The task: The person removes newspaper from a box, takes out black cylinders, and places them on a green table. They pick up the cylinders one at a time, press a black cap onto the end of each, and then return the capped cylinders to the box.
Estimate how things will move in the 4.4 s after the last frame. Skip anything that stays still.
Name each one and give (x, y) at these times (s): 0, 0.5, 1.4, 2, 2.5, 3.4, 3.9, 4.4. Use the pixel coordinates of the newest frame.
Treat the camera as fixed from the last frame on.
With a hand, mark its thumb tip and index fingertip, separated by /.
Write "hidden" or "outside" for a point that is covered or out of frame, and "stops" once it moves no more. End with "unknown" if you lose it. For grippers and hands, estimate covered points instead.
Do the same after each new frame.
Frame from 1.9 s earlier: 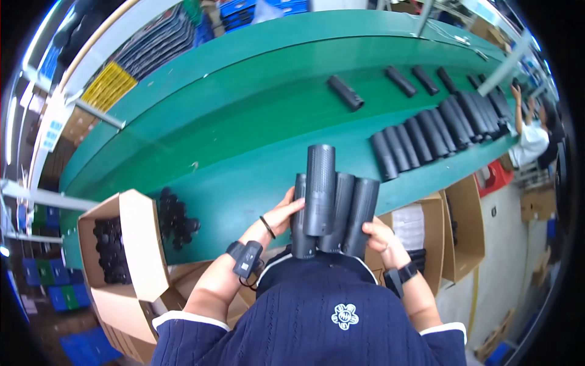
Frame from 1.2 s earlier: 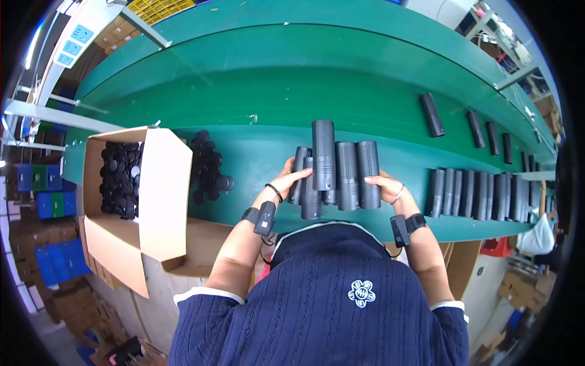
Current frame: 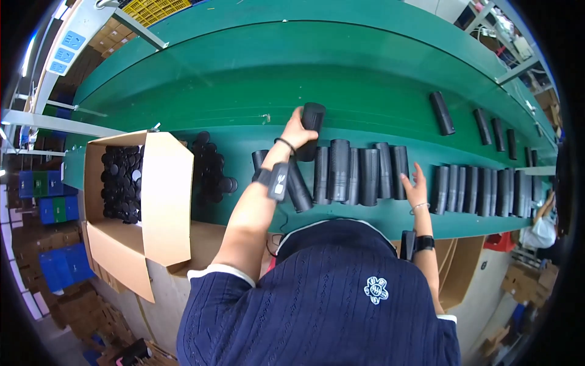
black cylinder: (311, 130) (345, 170) (343, 181) (359, 166) (396, 114) (431, 109) stops
black cylinder: (400, 171) (400, 171) (400, 171) (400, 171) (400, 171) (406, 196) (414, 211) (415, 210)
left hand: (315, 133)/(301, 106) (342, 184)/(344, 153) (354, 195)/(352, 168) (320, 132)/(339, 133) (302, 136)/(310, 136) (407, 214)/(414, 185) (406, 220)/(416, 198) (405, 202)/(407, 189)
right hand: (400, 176)/(414, 162) (360, 168)/(348, 155) (359, 180)/(353, 171) (357, 190)/(365, 151) (396, 135)/(409, 116) (401, 212)/(415, 189) (422, 210)/(419, 202) (410, 200)/(408, 195)

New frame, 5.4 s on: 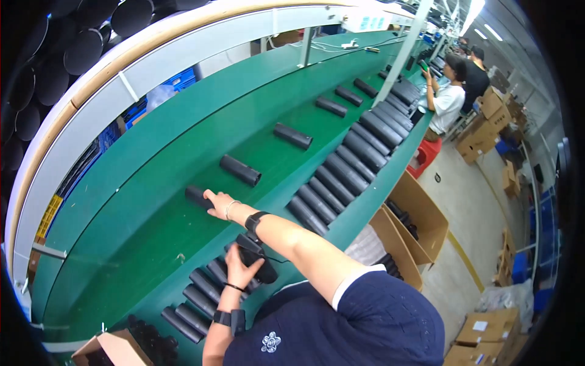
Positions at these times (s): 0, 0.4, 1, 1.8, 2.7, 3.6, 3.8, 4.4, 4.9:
black cylinder: (200, 199) (210, 209) stops
black cylinder: (256, 258) (261, 259) (263, 260) (267, 277) (256, 285) (259, 276) (258, 245) (200, 205) (198, 211)
black cylinder: (235, 260) (235, 260) (235, 260) (235, 260) (235, 260) (235, 260) (245, 261) (244, 270) (259, 270)
left hand: (261, 261)/(242, 243) (272, 265)/(257, 242) (280, 264)/(261, 245) (289, 273)/(276, 266) (266, 271)/(263, 260) (264, 266)/(257, 248) (245, 241)/(221, 234) (260, 277)/(242, 257) (276, 272)/(263, 257)
right hand: (212, 212)/(207, 195) (252, 222)/(255, 227) (273, 248)/(267, 246) (283, 264)/(274, 258) (272, 265)/(263, 257) (290, 282)/(276, 263) (280, 248)/(272, 224) (224, 210)/(216, 201) (266, 258)/(266, 254)

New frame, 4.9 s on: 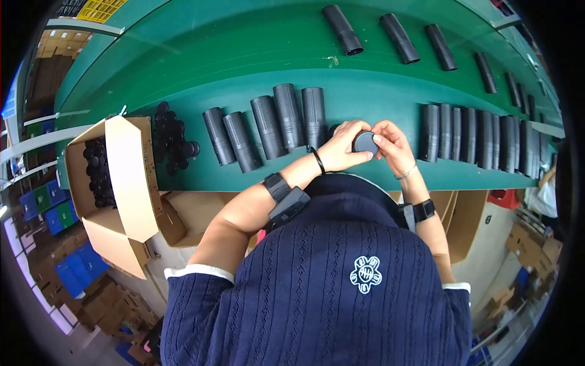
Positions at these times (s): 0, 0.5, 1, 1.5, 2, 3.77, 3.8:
black cylinder: (360, 141) (358, 121) (363, 130) (360, 127) (357, 119) (321, 23) (321, 23)
black cylinder: (314, 116) (314, 116) (314, 116) (314, 116) (314, 116) (285, 32) (282, 32)
left hand: (369, 156)/(369, 131) (363, 139)/(360, 103) (365, 147)/(367, 113) (358, 144)/(360, 112) (356, 126)/(350, 95) (314, 116)/(288, 85) (315, 119)/(294, 87)
right hand: (375, 136)/(376, 131) (355, 150)/(358, 117) (358, 144)/(360, 113) (359, 147)/(364, 110) (357, 152)/(363, 115) (297, 52)/(299, 31) (294, 49)/(295, 31)

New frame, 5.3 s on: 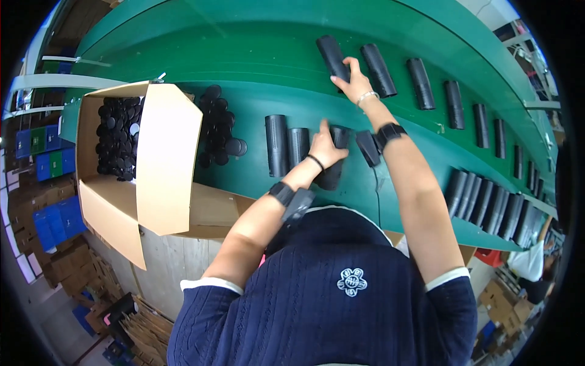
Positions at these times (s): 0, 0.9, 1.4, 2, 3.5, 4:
black cylinder: (333, 59) (305, 66) stops
black cylinder: (333, 157) (330, 150) (311, 127) (284, 48) (263, 58) (263, 58)
black cylinder: (277, 145) (277, 145) (277, 145) (280, 126) (263, 133) (262, 138)
round black cap: hidden hidden hidden (280, 120) (261, 130) (259, 136)
left hand: (346, 152)/(323, 120) (336, 149)/(338, 130) (293, 129)/(301, 110) (289, 138)/(278, 113) (274, 151)/(259, 118) (270, 150)/(255, 120)
right hand: (334, 79)/(346, 60) (341, 173)/(344, 135) (344, 138)/(335, 112) (299, 63)/(300, 48) (272, 144)/(262, 113) (264, 154)/(255, 121)

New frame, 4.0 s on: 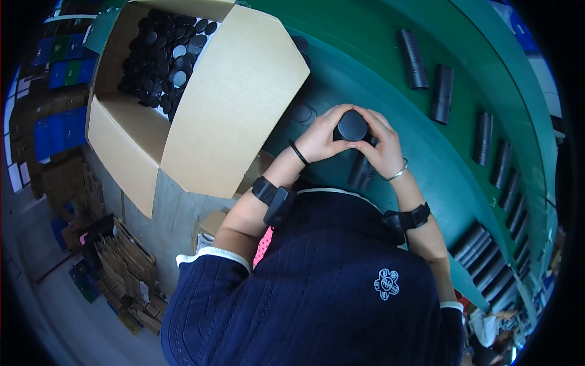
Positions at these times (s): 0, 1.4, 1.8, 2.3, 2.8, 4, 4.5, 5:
black cylinder: (351, 127) (365, 106) (340, 123) (318, 139) (288, 138) (324, 121) (313, 120) (313, 119)
round black cap: (353, 125) (366, 103) (365, 121) (352, 132) hidden (294, 88) stops
round black cap: hidden hidden hidden hidden (294, 108) (339, 121) stops
left hand: (357, 145)/(354, 106) (367, 121)/(364, 94) (362, 139)/(362, 108) (340, 152)/(338, 127) (302, 152)/(290, 123) (333, 140)/(332, 104) (341, 141)/(341, 107) (340, 132)/(338, 105)
right hand: (350, 146)/(357, 108) (358, 121)/(369, 91) (373, 131)/(369, 105) (354, 135)/(348, 120) (303, 111)/(294, 92) (348, 142)/(336, 102) (348, 136)/(332, 106) (346, 133)/(334, 103)

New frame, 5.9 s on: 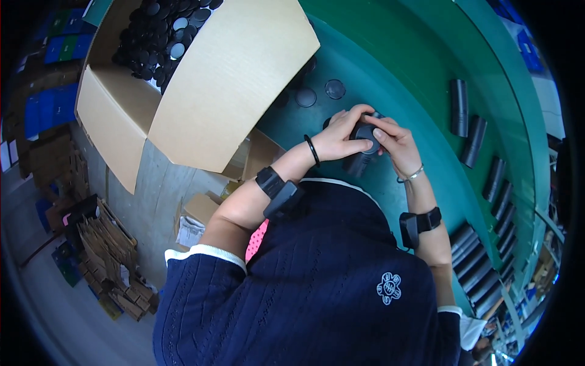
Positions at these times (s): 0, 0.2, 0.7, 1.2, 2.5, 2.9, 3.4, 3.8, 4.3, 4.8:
black cylinder: (360, 135) (356, 131) (361, 108) (425, 71) (406, 57) (415, 67) (415, 67) hidden hidden hidden
black cylinder: (357, 163) (357, 163) (357, 163) (371, 132) (361, 15) (379, 33) (379, 33) hidden hidden hidden
round black cap: (367, 139) (361, 133) (358, 87) hidden hidden hidden hidden hidden hidden hidden
left hand: (369, 145)/(371, 110) (371, 146)/(368, 107) (343, 70)/(360, 70) (375, 148)/(380, 120) (368, 33)/(352, 6) (401, 148)/(406, 143) (371, 274)/(372, 273) (375, 271)/(374, 270) (368, 258)/(373, 249) (373, 256)/(378, 246)
right hand: (376, 132)/(368, 118) (368, 131)/(360, 118) (353, 142)/(368, 107) (416, 92)/(424, 86) (412, 74)/(429, 71) (390, 221)/(391, 217) (335, 271)/(336, 269) (341, 263)/(340, 262) (347, 264)/(338, 267) (339, 263)/(336, 266)

